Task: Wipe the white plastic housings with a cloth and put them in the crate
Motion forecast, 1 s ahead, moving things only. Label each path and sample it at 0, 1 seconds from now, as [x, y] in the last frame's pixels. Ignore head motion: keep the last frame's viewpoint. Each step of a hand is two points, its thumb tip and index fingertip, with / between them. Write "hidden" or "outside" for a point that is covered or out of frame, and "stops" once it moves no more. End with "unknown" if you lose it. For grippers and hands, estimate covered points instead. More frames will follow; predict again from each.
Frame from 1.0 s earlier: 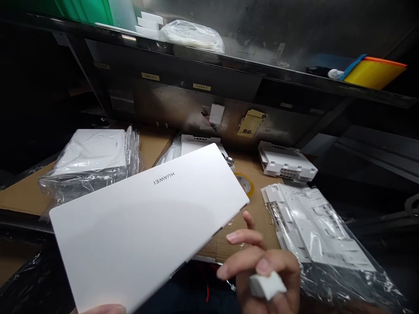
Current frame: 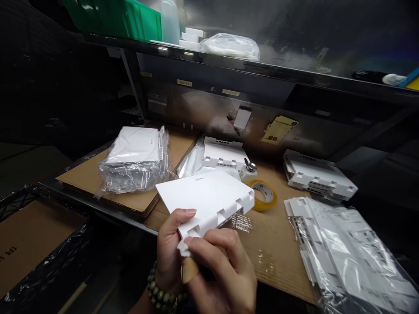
left hand: [195, 206]/[205, 188] [203, 216]/[214, 191]

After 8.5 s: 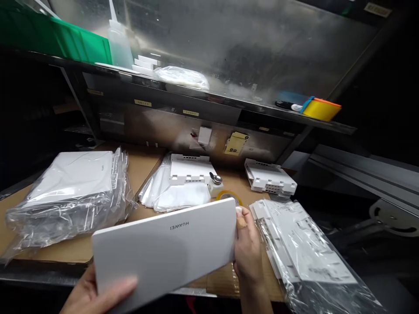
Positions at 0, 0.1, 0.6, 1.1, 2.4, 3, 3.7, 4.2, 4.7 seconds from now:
white Huawei plastic housing: [167, 251] [173, 243] [176, 238] [170, 229] [166, 225] [161, 223] [144, 241] [154, 247] [168, 255]
small white wiping pad: [240, 212] [244, 213] [248, 223] [141, 279] [156, 288] [163, 270] [224, 219] [225, 205] [226, 204]
left hand: [136, 262]/[135, 246] [138, 252]/[138, 241] [163, 252]/[164, 246] [164, 258]/[174, 243] [155, 231]/[160, 212] [140, 237]/[146, 217] [112, 273]/[112, 244] unknown
right hand: [240, 212]/[233, 213] [243, 217]/[236, 215] [246, 229]/[248, 222] [165, 267]/[157, 265] [160, 288]/[152, 285] [173, 271]/[167, 264] [224, 224]/[219, 220] [228, 208]/[224, 203] [226, 210]/[224, 205]

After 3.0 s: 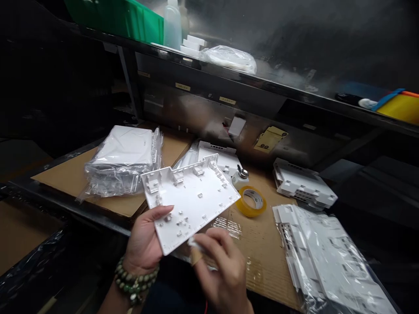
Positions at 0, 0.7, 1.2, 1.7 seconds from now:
white Huawei plastic housing: [190, 202] [171, 214] [181, 221] [196, 232]
small white wiping pad: [194, 242] [253, 213] [260, 200] [262, 199]
left hand: [174, 210]/[177, 194] [148, 233]/[146, 209] unknown
right hand: [202, 246]/[198, 239] [252, 218]/[247, 213] [263, 203]/[259, 197] [261, 205]/[259, 199]

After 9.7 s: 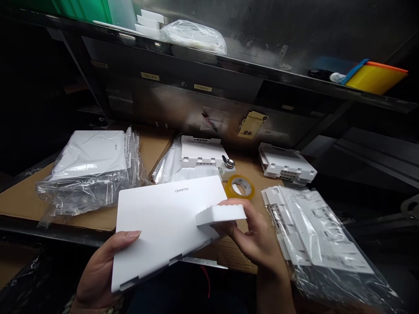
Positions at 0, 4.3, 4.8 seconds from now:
white Huawei plastic housing: hidden [260, 225] [182, 222]
white rectangular sponge block: [221, 215] [222, 112] [222, 112]
right hand: [221, 224]/[218, 209] [305, 244]/[283, 229] [225, 201]/[212, 198]

